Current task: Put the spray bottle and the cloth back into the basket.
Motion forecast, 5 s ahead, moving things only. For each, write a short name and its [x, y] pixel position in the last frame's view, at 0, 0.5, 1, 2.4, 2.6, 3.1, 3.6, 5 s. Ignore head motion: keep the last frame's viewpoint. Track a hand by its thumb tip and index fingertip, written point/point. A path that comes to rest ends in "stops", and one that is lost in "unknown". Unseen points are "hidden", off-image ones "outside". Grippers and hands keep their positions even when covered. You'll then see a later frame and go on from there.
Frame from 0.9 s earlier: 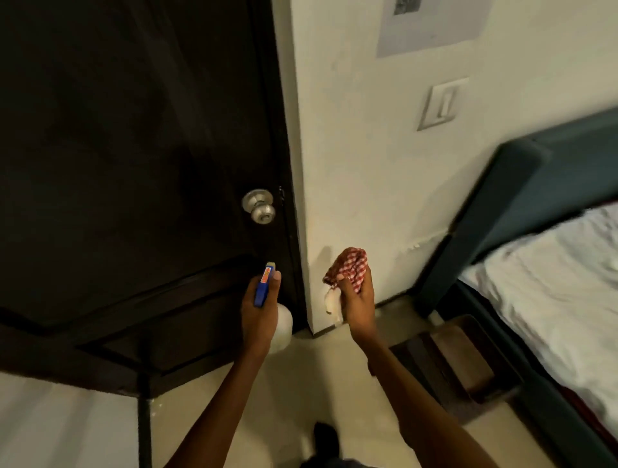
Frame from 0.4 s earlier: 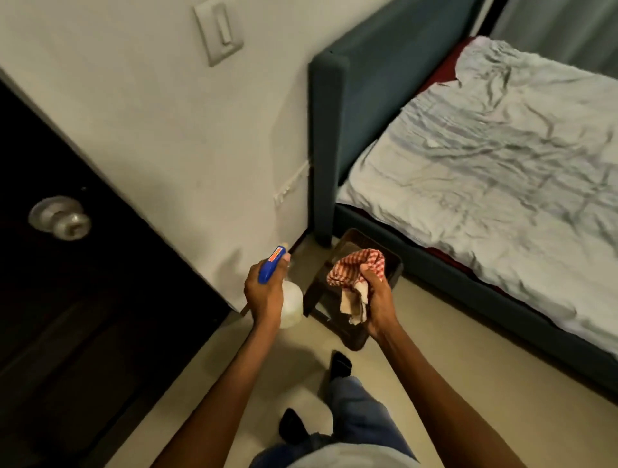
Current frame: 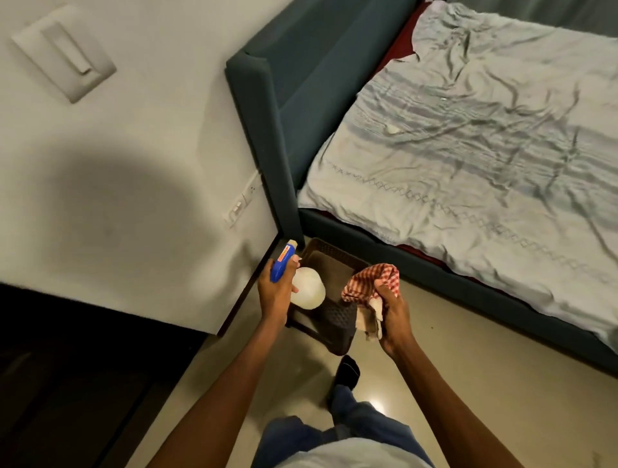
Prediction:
white spray bottle with blue nozzle: [300, 281] [330, 245] [321, 251] stops
red and white checkered cloth: [369, 292] [377, 270] [365, 271] [351, 252] [345, 255] [329, 256] [318, 248] [325, 279]
left hand: [296, 259]/[282, 257] [328, 242]/[323, 241] [320, 250]/[317, 245] [330, 248]/[333, 243] [330, 245]/[342, 230] [312, 239]/[320, 228] [280, 243]/[279, 241] [302, 258]/[301, 258]
right hand: [377, 285]/[372, 281] [382, 261]/[381, 261] [368, 260]/[370, 264] [385, 245]/[375, 239] [383, 258]/[371, 254] [336, 259]/[318, 241] [348, 233]/[347, 225] [354, 287]/[355, 286]

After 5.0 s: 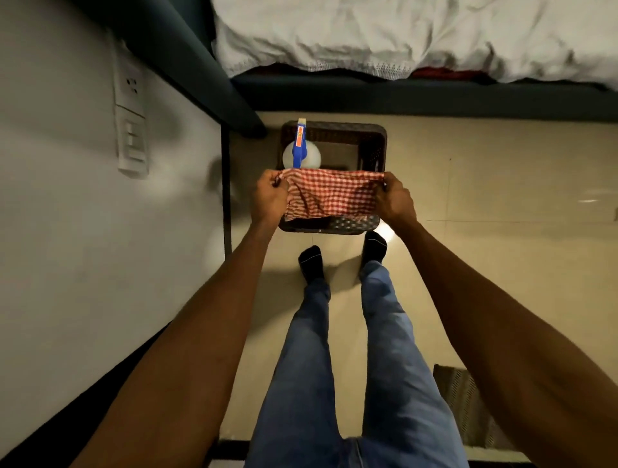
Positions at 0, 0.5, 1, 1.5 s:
red and white checkered cloth: [331, 193] [329, 200] [324, 204] [326, 213]
left hand: [284, 178]/[282, 176] [281, 179]/[278, 179] [304, 220]/[305, 197] [282, 218]/[281, 201]
right hand: [380, 188]/[377, 182] [379, 189]/[376, 181] [355, 225]/[352, 204] [367, 229]/[364, 201]

